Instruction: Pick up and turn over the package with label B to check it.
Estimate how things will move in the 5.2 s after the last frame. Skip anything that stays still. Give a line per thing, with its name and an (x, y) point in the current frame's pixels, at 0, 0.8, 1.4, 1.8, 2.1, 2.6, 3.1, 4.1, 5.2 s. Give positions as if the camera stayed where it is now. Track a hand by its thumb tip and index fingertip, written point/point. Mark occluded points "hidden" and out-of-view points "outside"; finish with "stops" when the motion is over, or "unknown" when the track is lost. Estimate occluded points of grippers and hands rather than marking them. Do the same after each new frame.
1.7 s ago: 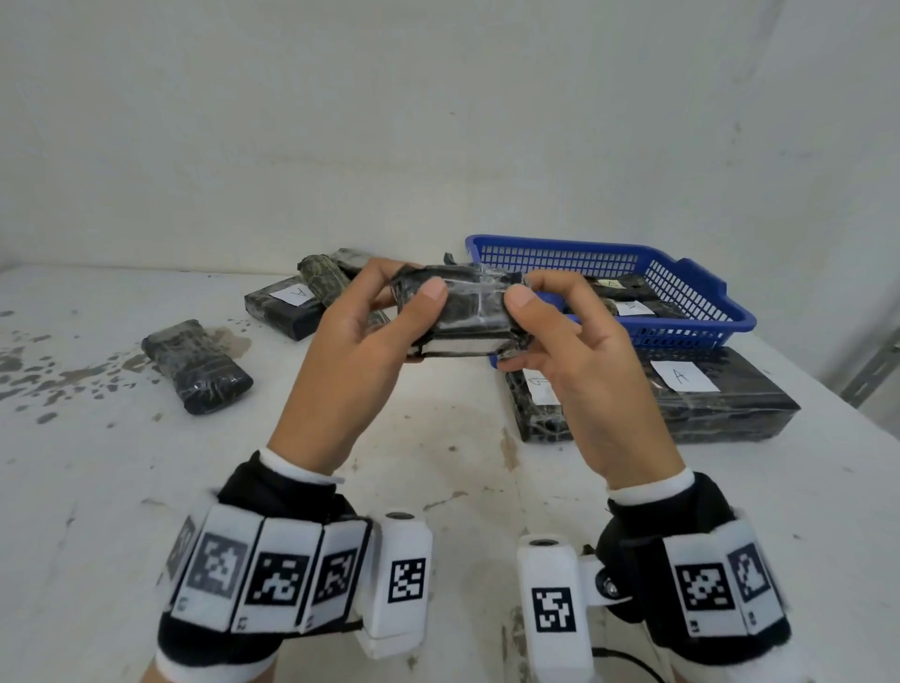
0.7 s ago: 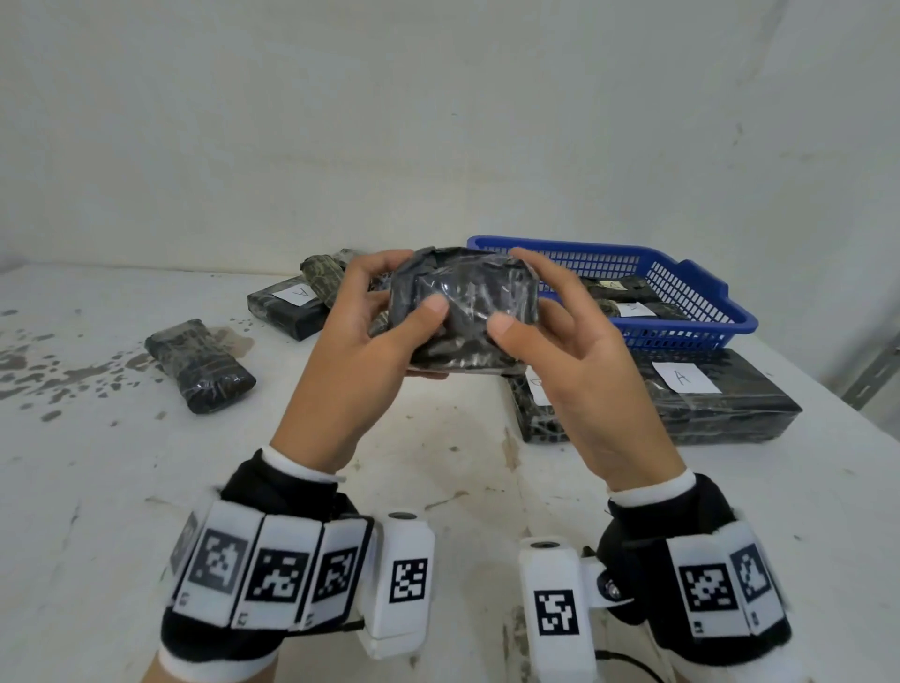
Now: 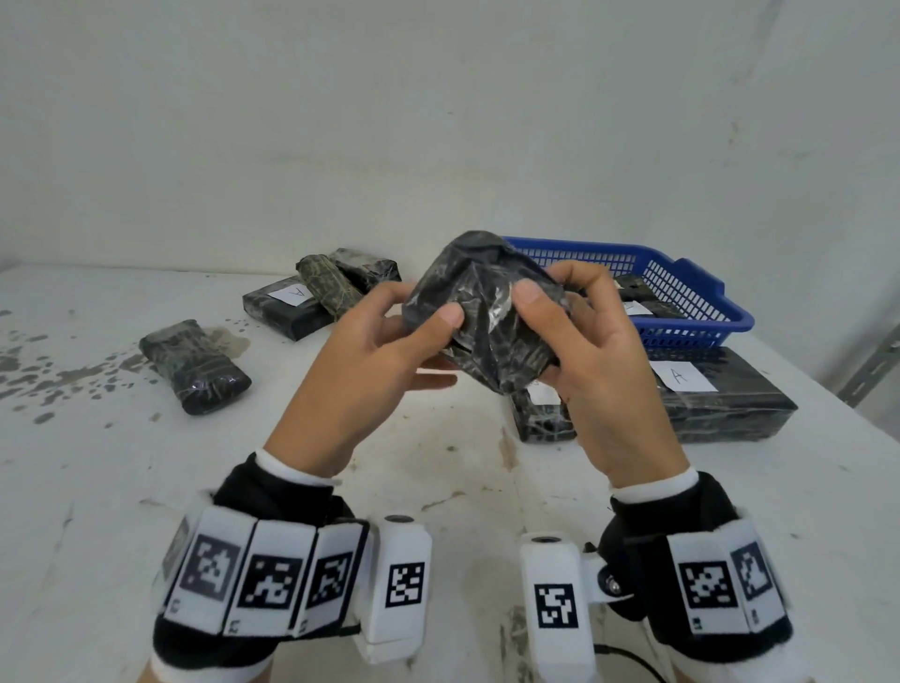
square black package labeled B: (485, 310) (479, 300) (478, 307) (476, 303) (478, 306) (476, 326) (479, 317) (473, 309) (472, 313)
left hand: (456, 308)/(457, 300) (453, 301)/(458, 266) (441, 279)/(458, 298) (465, 311)/(425, 255) (450, 305)/(438, 264) (459, 301)/(446, 261) (454, 294)/(436, 263) (464, 300)/(454, 275) (465, 302)/(444, 245)
right hand: (523, 300)/(530, 277) (502, 308)/(506, 265) (495, 342)/(508, 276) (496, 327)/(531, 234) (494, 324)/(526, 241) (504, 310)/(519, 263) (504, 280)/(526, 239) (490, 311)/(501, 277) (487, 330)/(510, 250)

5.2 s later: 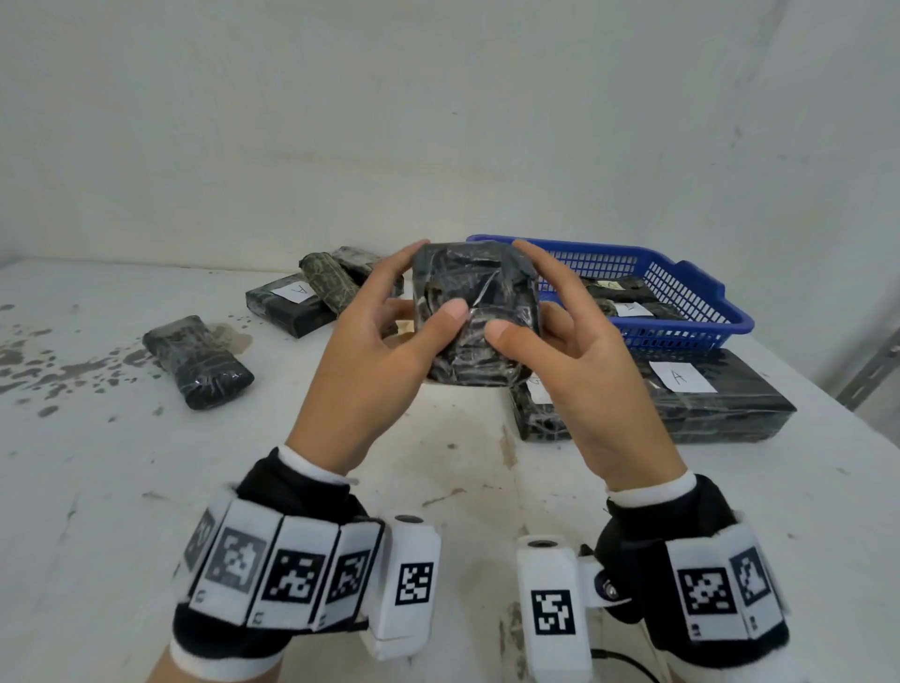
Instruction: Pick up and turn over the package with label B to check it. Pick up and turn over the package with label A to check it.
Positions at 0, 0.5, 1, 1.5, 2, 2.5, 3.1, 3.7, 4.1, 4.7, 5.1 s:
square black package labeled B: (475, 311) (475, 332) (479, 294) (477, 307) (478, 308) (474, 327) (512, 336) (558, 230) (547, 264) (535, 292) (535, 297)
left hand: (469, 300)/(449, 243) (458, 294)/(460, 257) (438, 262)/(452, 260) (465, 290)/(458, 275) (446, 285)/(425, 257) (470, 310)/(448, 253) (481, 294)/(460, 295) (468, 215)/(439, 234) (477, 268)/(453, 258) (487, 280)/(476, 265) (488, 281)/(472, 264)
right hand: (490, 328)/(514, 249) (489, 299)/(507, 252) (496, 306)/(513, 248) (502, 310)/(501, 274) (492, 321)/(509, 278) (491, 330)/(510, 246) (521, 291)/(521, 248) (580, 222)/(578, 209) (560, 254)/(564, 251) (555, 283)/(539, 276) (557, 285)/(546, 271)

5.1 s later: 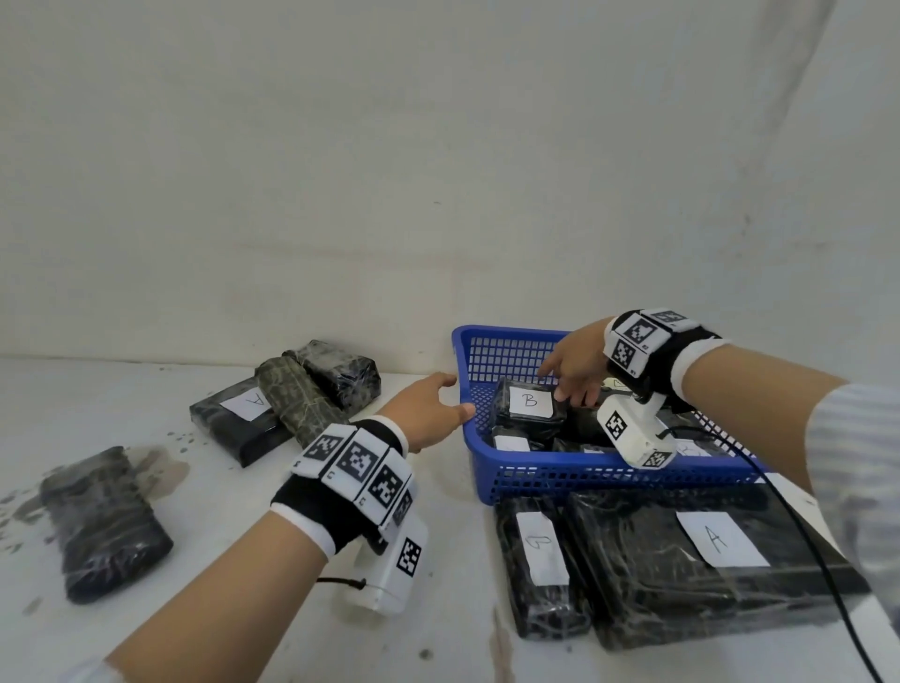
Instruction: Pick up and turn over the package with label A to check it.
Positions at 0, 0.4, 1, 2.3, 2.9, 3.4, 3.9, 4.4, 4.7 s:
long black package labeled A: (105, 524) (105, 524) (158, 536) (442, 472) (434, 482) (423, 494) (430, 516) stops
left hand: (475, 401)/(456, 372) (360, 396)/(358, 436) (205, 471)/(173, 463) (336, 506)/(330, 386) (348, 519)/(326, 403) (387, 538)/(329, 415) (407, 565)/(339, 431) (321, 489)/(335, 425) (285, 486)/(346, 431)
right hand: (556, 393)/(542, 370) (490, 350)/(490, 360) (358, 493)/(348, 495) (538, 503)/(537, 400) (521, 535)/(541, 402) (485, 549)/(525, 418) (464, 571)/(537, 432) (550, 510)/(546, 434) (556, 514)/(539, 449)

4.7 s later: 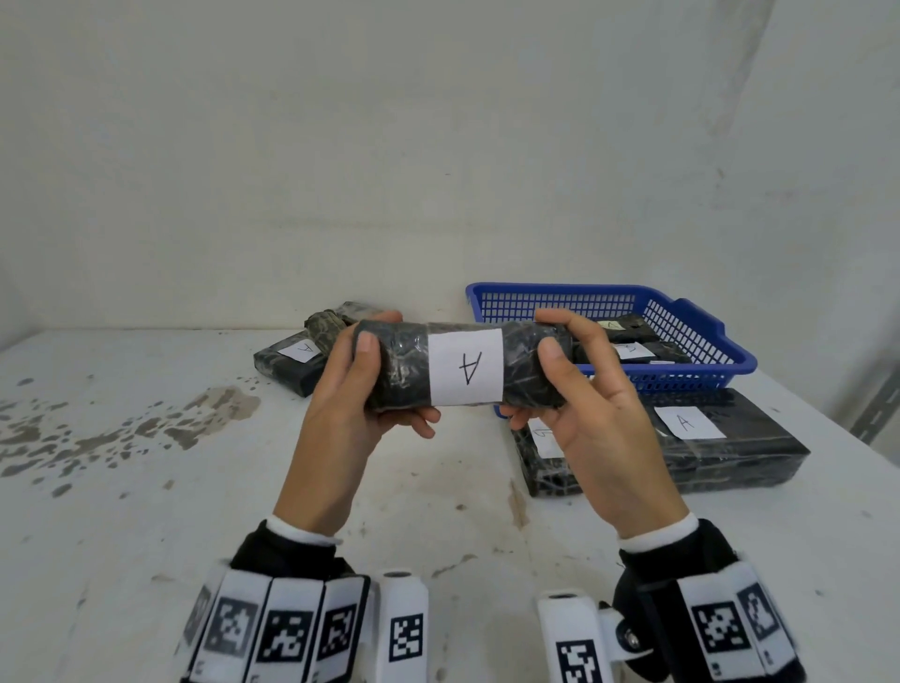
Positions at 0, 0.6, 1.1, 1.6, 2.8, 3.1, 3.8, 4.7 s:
left hand: (372, 339)/(402, 320) (454, 377)/(418, 343) (436, 365)/(418, 345) (387, 341)/(413, 343) (451, 372)/(420, 353) (454, 372)/(422, 332) (433, 364)/(392, 314) (446, 375)/(404, 316)
right hand: (547, 353)/(536, 321) (501, 389)/(534, 320) (510, 374)/(539, 325) (548, 347)/(525, 327) (495, 383)/(520, 344) (494, 384)/(521, 343) (537, 358)/(537, 307) (499, 382)/(540, 307)

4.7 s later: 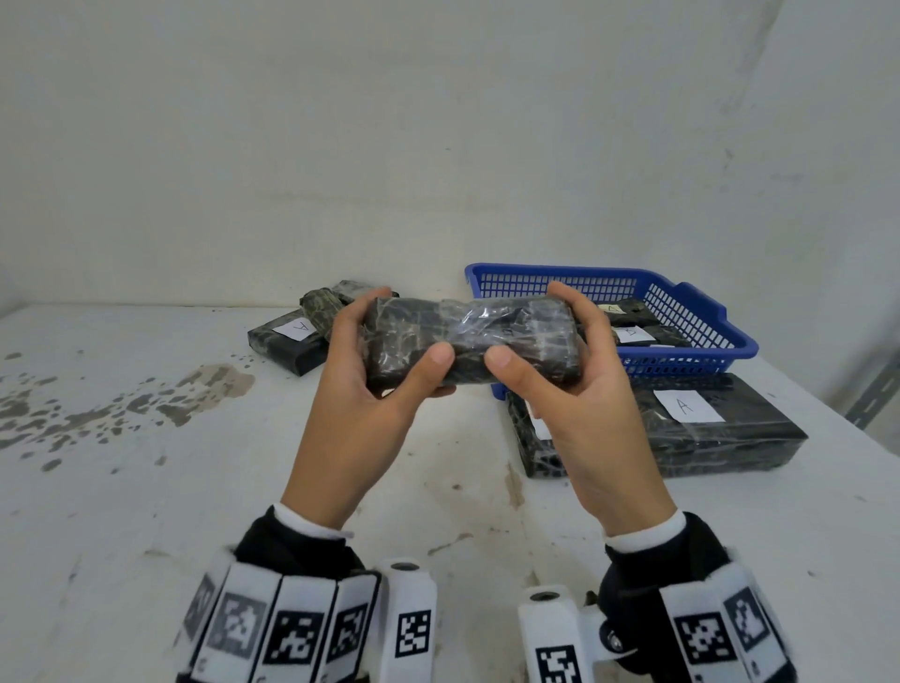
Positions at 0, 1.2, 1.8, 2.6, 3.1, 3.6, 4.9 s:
left hand: (445, 351)/(402, 290) (404, 323)/(416, 326) (435, 331)/(413, 305) (392, 316)/(400, 314) (443, 342)/(404, 313) (453, 355)/(389, 278) (374, 312)/(394, 306)
right hand: (500, 358)/(543, 284) (542, 327)/(543, 314) (510, 346)/(543, 296) (546, 325)/(518, 313) (511, 352)/(513, 329) (506, 346)/(562, 270) (544, 330)/(535, 284)

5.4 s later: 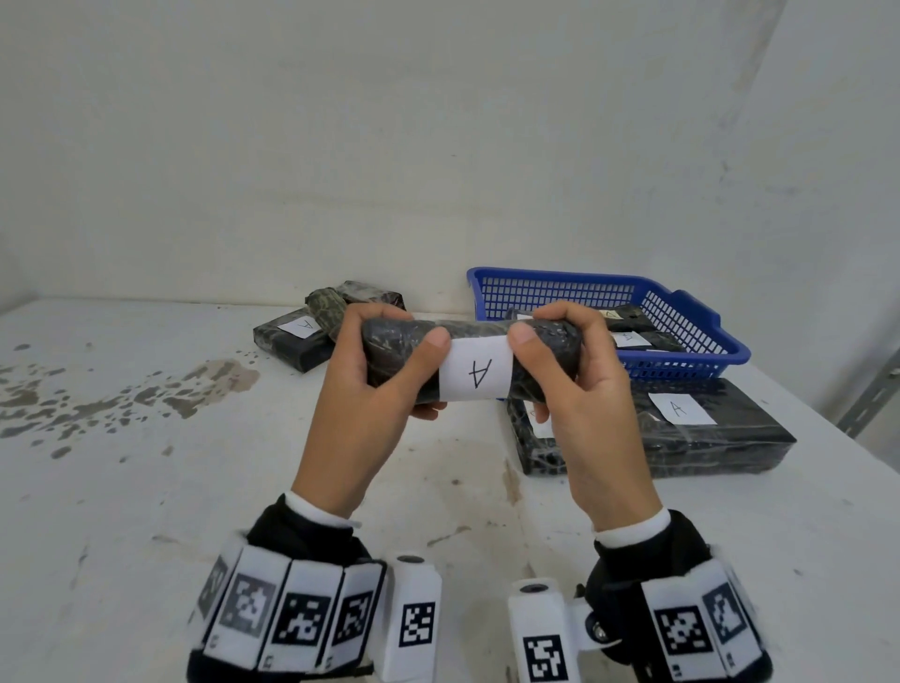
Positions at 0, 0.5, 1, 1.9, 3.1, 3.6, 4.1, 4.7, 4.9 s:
left hand: (436, 331)/(415, 320) (452, 345)/(424, 316) (396, 311)/(416, 316) (445, 343)/(396, 292) (425, 324)/(418, 310) (450, 344)/(429, 315) (401, 317)/(422, 323) (439, 335)/(419, 324) (460, 341)/(419, 330)
right hand: (520, 339)/(534, 320) (512, 341)/(533, 300) (552, 317)/(523, 309) (488, 356)/(522, 309) (533, 327)/(536, 312) (495, 357)/(541, 302) (556, 316)/(550, 283) (505, 347)/(513, 335) (493, 353)/(515, 331)

